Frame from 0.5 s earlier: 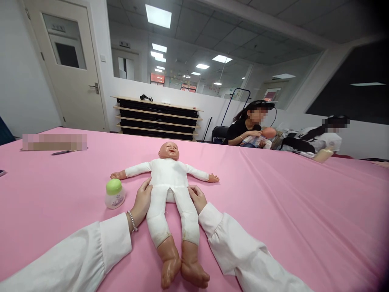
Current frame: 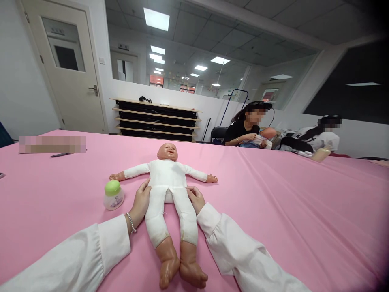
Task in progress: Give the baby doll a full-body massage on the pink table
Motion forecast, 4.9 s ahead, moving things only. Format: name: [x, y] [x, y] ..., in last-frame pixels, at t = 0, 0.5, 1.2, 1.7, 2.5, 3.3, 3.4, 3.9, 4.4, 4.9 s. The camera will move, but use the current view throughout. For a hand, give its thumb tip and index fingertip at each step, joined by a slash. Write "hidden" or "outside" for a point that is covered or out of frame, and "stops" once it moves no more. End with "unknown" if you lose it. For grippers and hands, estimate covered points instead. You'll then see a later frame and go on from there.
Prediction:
left hand: [151, 186]/[152, 177] [151, 186]/[152, 177] [153, 167]/[149, 156] [169, 146]/[165, 142] stops
right hand: [185, 188]/[185, 190] [185, 188]/[185, 190] [186, 167]/[186, 165] [173, 146]/[175, 142] stops

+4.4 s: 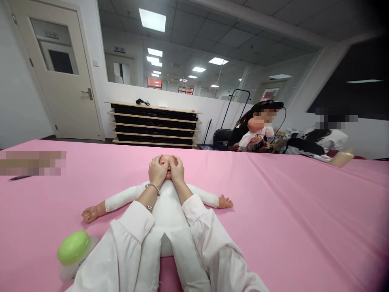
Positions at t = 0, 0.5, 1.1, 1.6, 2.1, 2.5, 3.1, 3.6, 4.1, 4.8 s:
left hand: [166, 160]/[163, 155] [164, 161]/[162, 155] [162, 160]/[162, 155] [162, 159]/[162, 155] [165, 159]/[162, 155] [160, 161]/[162, 155] [167, 169]/[155, 159] [168, 174]/[156, 163] [169, 175]/[156, 163] unknown
right hand: [171, 160]/[172, 156] [172, 162]/[172, 156] [175, 163]/[172, 156] [175, 162]/[172, 156] [171, 160]/[172, 156] [176, 162]/[172, 155] [176, 167]/[182, 163] [174, 170]/[176, 166] [169, 172]/[175, 166] [174, 169]/[174, 164]

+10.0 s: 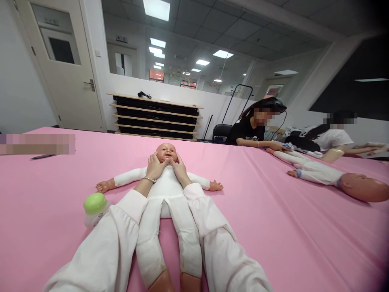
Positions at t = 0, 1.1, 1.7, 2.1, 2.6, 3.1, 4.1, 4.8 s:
small bottle with green cap: [95, 209] [95, 209] [95, 209] [95, 209] [95, 209] [95, 209] [103, 220] [109, 246]
left hand: [168, 159]/[157, 152] [167, 159]/[157, 152] [168, 160]/[158, 153] [167, 159]/[158, 153] [161, 158]/[159, 153] [159, 173]/[160, 166] [117, 212]/[105, 187] [129, 227]/[134, 208]
right hand: [170, 157]/[174, 151] [170, 156]/[173, 151] [169, 158]/[174, 151] [171, 157]/[174, 151] [173, 157]/[175, 152] [187, 170]/[183, 164] [186, 246]/[159, 234] [186, 224]/[151, 234]

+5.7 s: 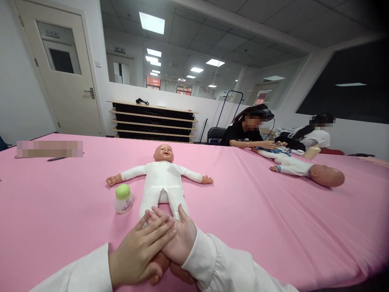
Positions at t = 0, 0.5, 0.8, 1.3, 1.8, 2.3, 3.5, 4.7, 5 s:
left hand: [165, 272]/[176, 229] [160, 257]/[171, 225] [148, 213]/[157, 196] [168, 179]/[170, 172] [149, 177]/[150, 171] [163, 185]/[168, 176] [162, 182]/[166, 175] [160, 183]/[162, 175] [149, 178]/[151, 172]
right hand: [177, 201]/[151, 208] [175, 204]/[151, 208] [168, 208]/[152, 204] [163, 182]/[160, 173] [177, 179]/[176, 173] [170, 185]/[165, 177] [168, 185]/[166, 174] [171, 183]/[166, 177] [175, 181]/[175, 175]

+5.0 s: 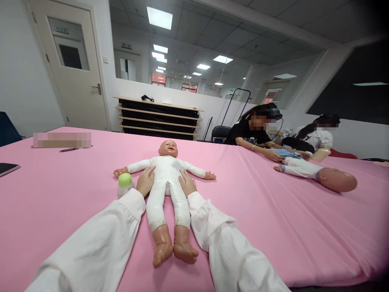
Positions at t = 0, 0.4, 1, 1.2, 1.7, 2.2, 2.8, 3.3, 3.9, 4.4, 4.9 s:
left hand: [154, 172]/[156, 166] [160, 174]/[164, 171] [154, 171]/[155, 168] [157, 171]/[161, 171] [162, 174]/[162, 166] [165, 178]/[169, 173] [160, 172]/[160, 166] [168, 163]/[171, 159] [166, 164]/[165, 160] [166, 165]/[164, 159] [160, 163]/[161, 156]
right hand: [179, 176]/[179, 170] [179, 177]/[173, 175] [186, 173]/[181, 174] [182, 176]/[175, 176] [178, 176]/[178, 169] [176, 178]/[170, 175] [178, 176]/[179, 170] [170, 163]/[169, 158] [173, 164]/[173, 162] [172, 166]/[175, 160] [173, 165]/[171, 158]

